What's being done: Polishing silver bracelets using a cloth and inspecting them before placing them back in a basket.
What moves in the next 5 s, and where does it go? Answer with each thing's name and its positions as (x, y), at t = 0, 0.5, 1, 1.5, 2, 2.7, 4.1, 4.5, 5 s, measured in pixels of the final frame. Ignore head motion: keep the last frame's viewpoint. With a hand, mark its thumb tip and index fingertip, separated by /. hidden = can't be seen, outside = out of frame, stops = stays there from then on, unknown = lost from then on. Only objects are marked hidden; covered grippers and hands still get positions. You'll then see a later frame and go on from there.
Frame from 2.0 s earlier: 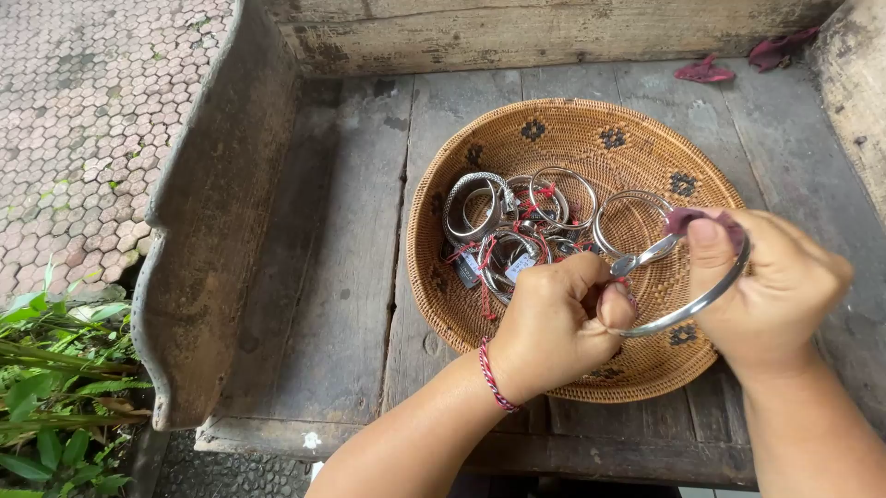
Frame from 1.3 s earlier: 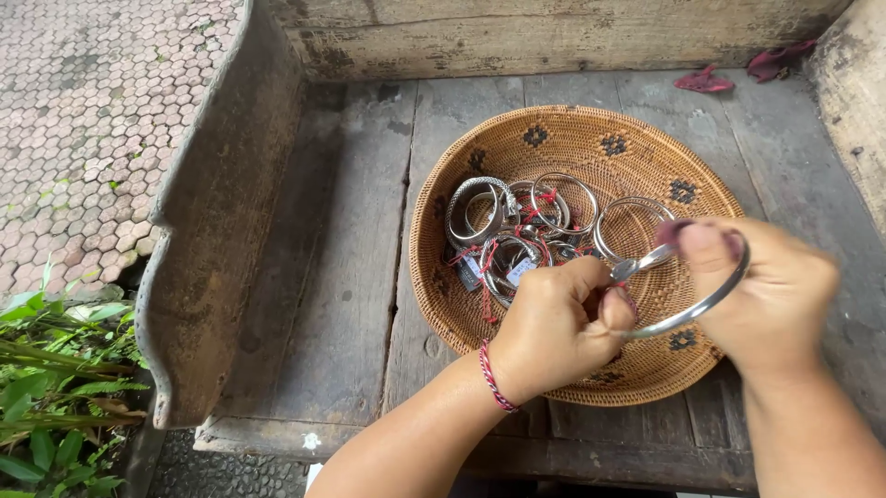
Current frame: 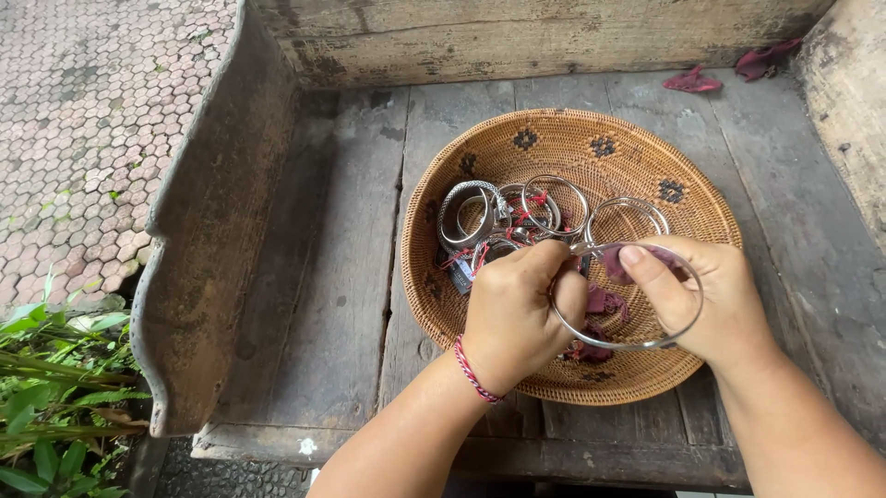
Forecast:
silver bangle with tag: (627, 296) (596, 258) (625, 264) (623, 279) (609, 281) (619, 274) (599, 298) (592, 300) (581, 276)
small maroon polishing cloth: (630, 260) (646, 259) (692, 250) (672, 280) (642, 297) (661, 289) (623, 307) (619, 313) (636, 291)
left hand: (563, 271)/(549, 293) (542, 261)/(520, 275) (582, 274)/(584, 294) (589, 279)/(588, 301) (548, 299)/(587, 303) (573, 272)/(566, 291) (575, 277)/(517, 316) (574, 274)/(533, 326) (543, 253)/(500, 291)
right hand: (627, 255)/(614, 261) (637, 269)/(627, 252) (712, 247)/(662, 230) (683, 277)/(650, 285) (659, 300)/(633, 307) (671, 287)/(637, 293) (643, 312)/(615, 316) (634, 306)/(619, 324) (654, 282)/(607, 300)

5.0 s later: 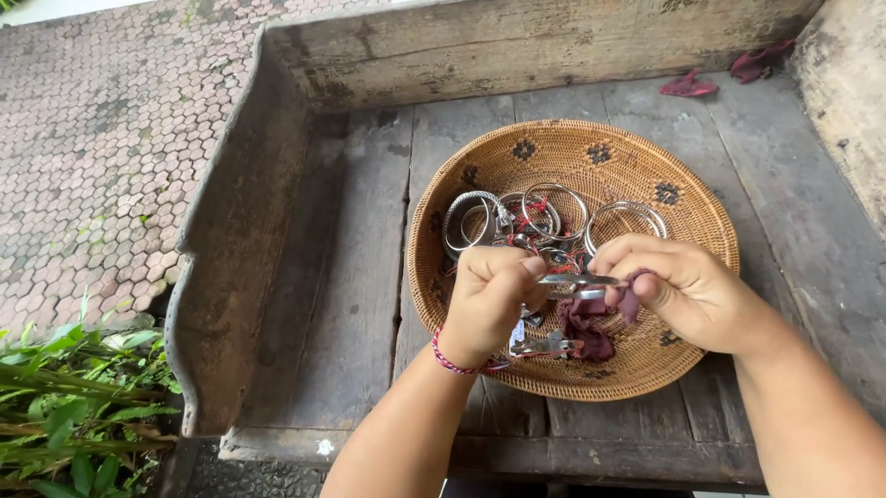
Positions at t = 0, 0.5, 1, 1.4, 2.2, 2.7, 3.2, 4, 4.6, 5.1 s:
silver bangle with tag: (576, 282) (579, 288) (582, 294) (585, 299) (591, 289) (594, 282) (588, 285) (600, 308) (598, 307) (607, 312)
small maroon polishing cloth: (630, 295) (615, 309) (600, 323) (596, 316) (607, 313) (636, 282) (650, 277) (705, 260) (639, 315) (641, 279)
left hand: (539, 262)/(501, 299) (599, 288)/(577, 324) (602, 289)/(572, 333) (576, 269)/(543, 318) (600, 283)/(555, 326) (567, 267)/(518, 314) (559, 276)/(581, 251) (610, 355)/(617, 243) (590, 347)/(606, 233) (598, 355)/(622, 249)
right hand: (644, 286)/(604, 304) (590, 302)/(586, 301) (608, 318)/(578, 311) (609, 312)/(584, 311) (624, 303)/(594, 303) (649, 273)/(613, 282) (657, 274)/(622, 274) (704, 270)/(675, 233) (663, 319)/(634, 290) (650, 269)/(630, 277)

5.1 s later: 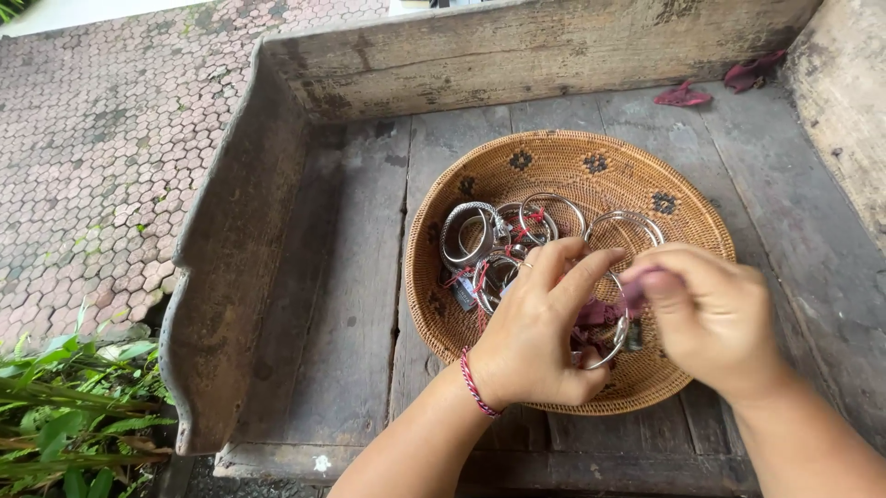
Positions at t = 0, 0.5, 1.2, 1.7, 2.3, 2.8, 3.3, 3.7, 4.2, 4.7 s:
silver bangle with tag: (605, 318) (608, 321) (599, 299) (589, 297) (583, 301) (575, 301) (574, 301) (573, 303) (584, 298) (600, 308)
small maroon polishing cloth: (638, 285) (645, 266) (637, 297) (602, 309) (614, 308) (631, 310) (617, 313) (620, 312) (644, 299) (609, 317)
left hand: (596, 362)/(619, 255) (593, 364)/(620, 246) (608, 313)/(593, 323) (585, 309)/(571, 321) (562, 299)/(566, 302) (534, 285)/(535, 314) (536, 277)/(546, 294) (525, 273)/(531, 305) (531, 271)/(549, 286) (594, 297)/(559, 330)
right hand: (647, 275)/(627, 283) (656, 252)/(634, 259) (632, 297)/(626, 278) (606, 311)/(600, 285) (623, 314)/(609, 297) (644, 314)/(619, 308) (623, 314)/(605, 308) (631, 317)/(610, 312) (661, 295)/(636, 317) (619, 317)/(604, 299)

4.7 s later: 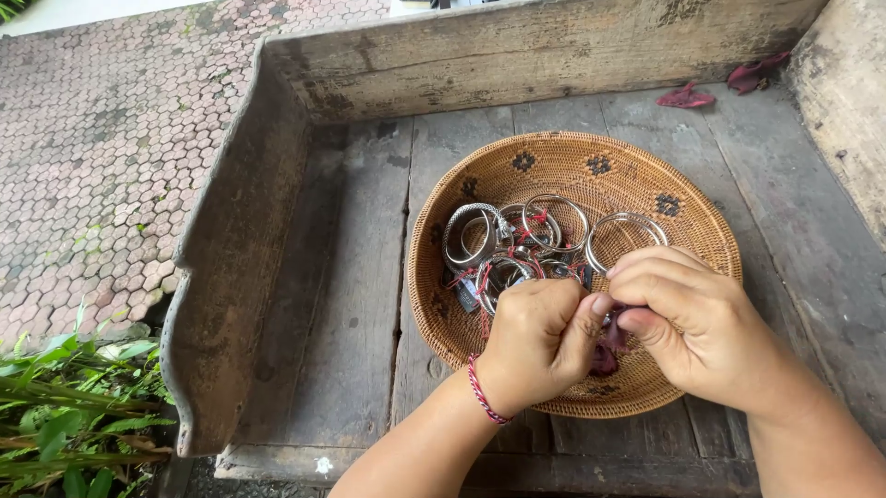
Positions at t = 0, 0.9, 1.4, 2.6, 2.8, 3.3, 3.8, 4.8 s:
silver bangle with tag: (606, 313) (602, 302) (578, 318) (586, 329) (553, 302) (595, 314) (572, 310) (575, 317)
small maroon polishing cloth: (615, 322) (632, 298) (607, 343) (598, 334) (605, 323) (615, 327) (610, 336) (602, 341)
left hand: (600, 301)/(565, 335) (572, 286)/(547, 333) (555, 275)/(518, 329) (574, 280)/(543, 333) (505, 250)/(503, 305) (579, 277)/(551, 323) (543, 252)/(521, 309) (560, 271)/(520, 318)
right hand: (626, 323)/(610, 304) (646, 309)/(617, 301) (627, 339)/(611, 334) (607, 331)/(600, 330) (610, 326)/(593, 319) (621, 320)/(621, 315) (624, 327)/(611, 327) (616, 330)/(601, 327)

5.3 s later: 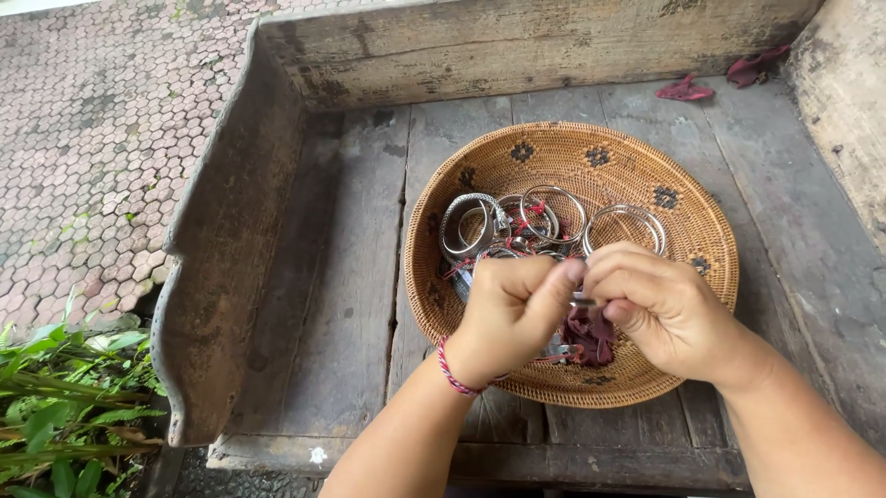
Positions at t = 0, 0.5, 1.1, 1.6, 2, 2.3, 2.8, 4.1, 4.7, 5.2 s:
silver bangle with tag: (580, 297) (568, 304) (600, 289) (595, 292) (603, 304) (611, 282) (605, 282) (594, 281) (594, 299) (592, 290)
small maroon polishing cloth: (599, 318) (689, 262) (625, 313) (602, 301) (609, 287) (659, 250) (619, 274) (610, 304) (611, 332) (639, 273)
left hand: (576, 271)/(531, 318) (525, 246)/(529, 302) (610, 307)/(601, 299) (590, 297)/(597, 294) (603, 315)/(597, 313) (593, 302)/(603, 298) (601, 305)/(606, 302) (602, 310)/(586, 322) (583, 322)/(568, 338) (563, 296)/(565, 316)
right hand: (610, 316)/(594, 309) (716, 245)/(661, 255) (620, 284)/(608, 277) (611, 285)/(600, 274) (620, 273)/(622, 287) (670, 242)/(650, 244) (634, 264)/(631, 286) (612, 301)/(606, 299) (605, 325)/(605, 327) (649, 272)/(635, 255)

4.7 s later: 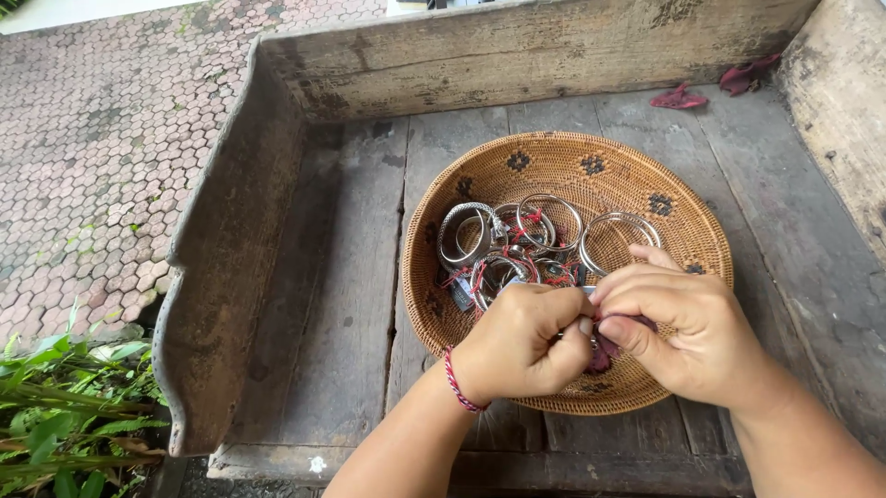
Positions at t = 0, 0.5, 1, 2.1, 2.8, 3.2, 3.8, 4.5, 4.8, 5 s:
silver bangle with tag: (591, 302) (590, 293) (590, 290) (586, 245) (599, 289) (580, 292) (580, 277) (566, 287) (585, 280) (576, 277)
small maroon polishing cloth: (609, 335) (636, 276) (617, 298) (617, 284) (624, 300) (609, 306) (627, 280) (641, 252) (603, 276) (598, 281)
left hand: (580, 325)/(566, 341) (561, 299)/(563, 319) (573, 302)/(569, 322) (589, 295)/(596, 288) (582, 310)/(576, 326) (573, 314)/(564, 338) (548, 271)/(563, 231) (536, 247)/(520, 295) (603, 296)/(585, 307) (584, 287)/(581, 297)
right hand: (603, 327)/(603, 330) (646, 275)/(632, 259) (624, 279)/(611, 268) (625, 283)/(614, 268) (641, 294)/(624, 279) (637, 310)/(616, 292) (633, 275)/(625, 281) (647, 248)/(627, 237) (611, 286)/(616, 279) (615, 298)/(631, 296)

